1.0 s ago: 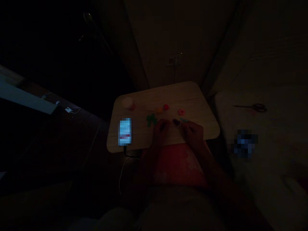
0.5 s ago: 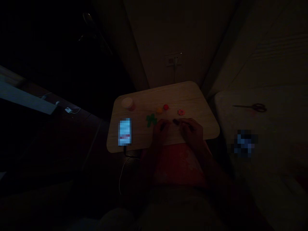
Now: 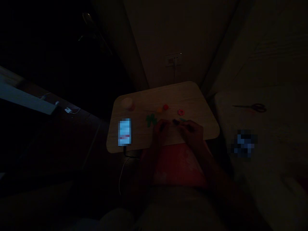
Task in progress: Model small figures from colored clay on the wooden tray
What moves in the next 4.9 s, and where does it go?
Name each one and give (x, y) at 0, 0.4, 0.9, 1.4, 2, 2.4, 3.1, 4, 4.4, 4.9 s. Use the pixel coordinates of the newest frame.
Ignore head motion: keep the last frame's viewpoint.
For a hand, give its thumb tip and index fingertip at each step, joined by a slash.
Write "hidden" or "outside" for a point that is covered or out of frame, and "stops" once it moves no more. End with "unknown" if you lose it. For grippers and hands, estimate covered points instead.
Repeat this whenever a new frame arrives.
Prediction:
right hand: (179, 126)/(180, 127) (185, 122)/(179, 121) (183, 124)/(180, 127) (180, 125)/(179, 124) (181, 125)/(179, 126) (182, 124)/(181, 119) (183, 124)/(183, 127) (187, 123)/(188, 133) (186, 122)/(180, 119) (179, 127)/(182, 129)

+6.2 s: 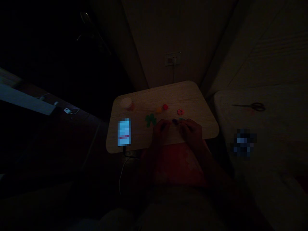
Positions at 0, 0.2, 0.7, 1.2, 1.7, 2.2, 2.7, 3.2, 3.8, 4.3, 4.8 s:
right hand: (182, 123)/(177, 123) (181, 124)/(177, 121) (178, 126)/(180, 126) (180, 124)/(178, 121) (178, 125)/(181, 128) (180, 124)/(178, 120) (182, 123)/(179, 124) (178, 125)/(179, 125) (183, 122)/(179, 121) (183, 123)/(179, 117) (179, 125)/(179, 124)

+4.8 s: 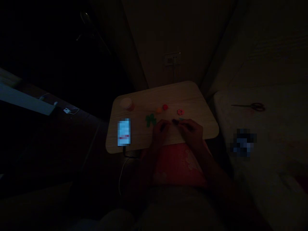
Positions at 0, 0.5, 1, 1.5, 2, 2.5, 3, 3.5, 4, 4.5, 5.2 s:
left hand: (170, 124)/(170, 125) (169, 124)/(170, 125) (169, 124)/(170, 125) (169, 124)/(170, 125) (169, 124)/(170, 125) (169, 124)/(170, 125) (170, 124)/(171, 125) (177, 128)/(177, 126) (173, 126)/(171, 125) (171, 124)/(173, 123) (172, 125)/(174, 125)
right hand: (179, 125)/(179, 124) (182, 123)/(180, 123) (181, 124)/(179, 123) (186, 121)/(181, 124) (184, 122)/(180, 119) (179, 125)/(181, 123) (181, 124)/(179, 123) (179, 126)/(178, 121) (177, 125)/(177, 117) (178, 123)/(177, 119) (182, 122)/(177, 118)

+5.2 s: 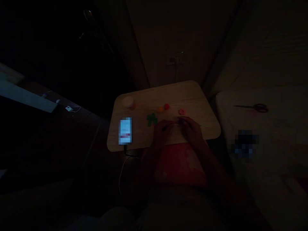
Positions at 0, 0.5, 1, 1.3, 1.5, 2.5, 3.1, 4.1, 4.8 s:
left hand: (174, 124)/(175, 124) (174, 125)/(173, 125) (174, 125)/(172, 124) (175, 126)/(173, 125) (174, 125)/(173, 124) (169, 124)/(167, 120) (169, 121)/(167, 119) (178, 127)/(176, 133) (177, 127)/(177, 135)
right hand: (183, 122)/(179, 118) (181, 123)/(177, 121) (179, 125)/(175, 122) (177, 127)/(173, 124) (178, 126)/(174, 124) (179, 123)/(178, 119) (185, 121)/(180, 121) (175, 130)/(176, 131) (175, 132)/(174, 130)

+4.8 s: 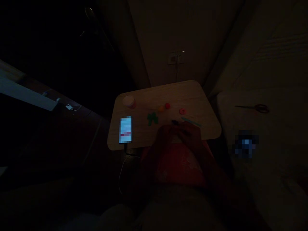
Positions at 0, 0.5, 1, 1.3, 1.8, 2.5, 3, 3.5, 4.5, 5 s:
left hand: (177, 126)/(177, 134) (178, 127)/(178, 132) (173, 124)/(170, 132) (172, 123)/(170, 132) (173, 124)/(173, 131) (174, 124)/(174, 131) (173, 123)/(175, 129) (174, 124)/(175, 128) (174, 126)/(176, 123) (174, 126)/(176, 124)
right hand: (175, 131)/(174, 130) (176, 130)/(175, 129) (189, 122)/(187, 122) (185, 123)/(182, 121) (183, 125)/(180, 121) (185, 124)/(184, 127) (186, 124)/(184, 118) (182, 125)/(185, 124) (183, 124)/(182, 122) (182, 126)/(182, 127)

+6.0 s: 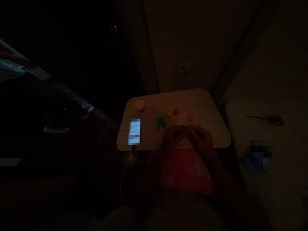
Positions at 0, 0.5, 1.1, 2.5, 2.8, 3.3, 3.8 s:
right hand: (190, 132)/(188, 132) (188, 133)/(188, 131) (187, 133)/(186, 131) (185, 135)/(183, 130) (184, 137)/(182, 132) stops

